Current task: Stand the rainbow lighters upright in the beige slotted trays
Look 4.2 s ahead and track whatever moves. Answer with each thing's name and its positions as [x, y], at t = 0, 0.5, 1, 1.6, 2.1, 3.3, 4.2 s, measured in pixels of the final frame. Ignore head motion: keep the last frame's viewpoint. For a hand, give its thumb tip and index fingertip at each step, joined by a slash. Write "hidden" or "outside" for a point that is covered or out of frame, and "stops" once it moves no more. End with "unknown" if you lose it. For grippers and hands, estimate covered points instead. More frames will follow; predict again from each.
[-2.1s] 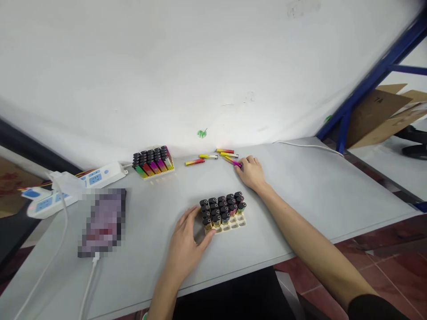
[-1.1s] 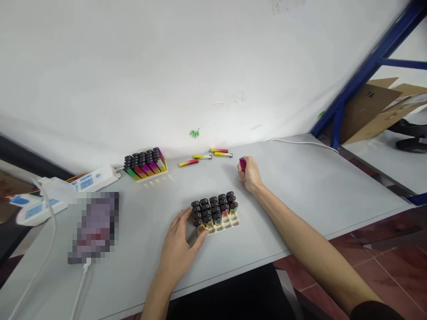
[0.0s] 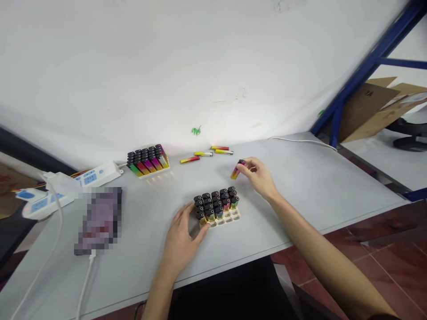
purple and yellow lighter: [238, 170] [234, 210] [229, 211] stops
silver and yellow lighter: [224, 152] [224, 152] [224, 152] [224, 152] [229, 158] [240, 163] [246, 203]
right hand: [238, 165]/[239, 169] [238, 215]/[239, 205] [230, 216]/[233, 208] [234, 162]/[234, 162] [231, 156]/[234, 155] [241, 156]/[242, 169] [248, 202]/[249, 194]

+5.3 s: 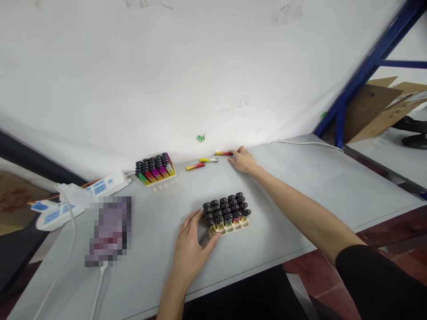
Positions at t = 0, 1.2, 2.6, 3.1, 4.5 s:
red and yellow lighter: [224, 153] [250, 167] [216, 233] [212, 235] [212, 232]
right hand: [229, 158]/[230, 152] [248, 158]/[249, 172] [217, 239]/[217, 231] [211, 238]/[219, 240] [217, 165]/[215, 158]

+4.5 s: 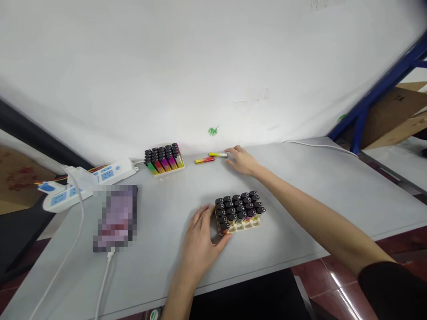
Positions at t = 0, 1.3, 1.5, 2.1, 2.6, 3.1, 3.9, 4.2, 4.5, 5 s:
silver and yellow lighter: [218, 155] [262, 168] [262, 168] [250, 165] [263, 214] [235, 229] [232, 225] stops
red and yellow lighter: [204, 160] [204, 160] [204, 160] [204, 160] [204, 160] [204, 160] [204, 160] [217, 162] [262, 162] [266, 168]
right hand: [227, 160]/[226, 153] [263, 158]/[262, 173] [263, 158]/[262, 172] [255, 163]/[249, 167] [273, 218]/[271, 205] [236, 236]/[236, 228] [214, 162]/[212, 155] [224, 159]/[224, 161] [264, 153]/[259, 159] [266, 161]/[265, 174]

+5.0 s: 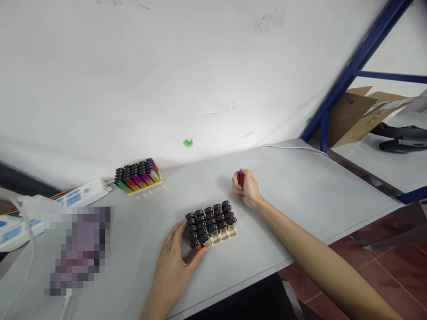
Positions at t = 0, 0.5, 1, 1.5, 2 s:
red and yellow lighter: [240, 178] [240, 179] [238, 182] [225, 240] [218, 239]
right hand: [240, 170]/[240, 184] [239, 171]/[238, 183] [234, 182]/[236, 184] [223, 250]/[226, 237] [216, 244]/[223, 243]

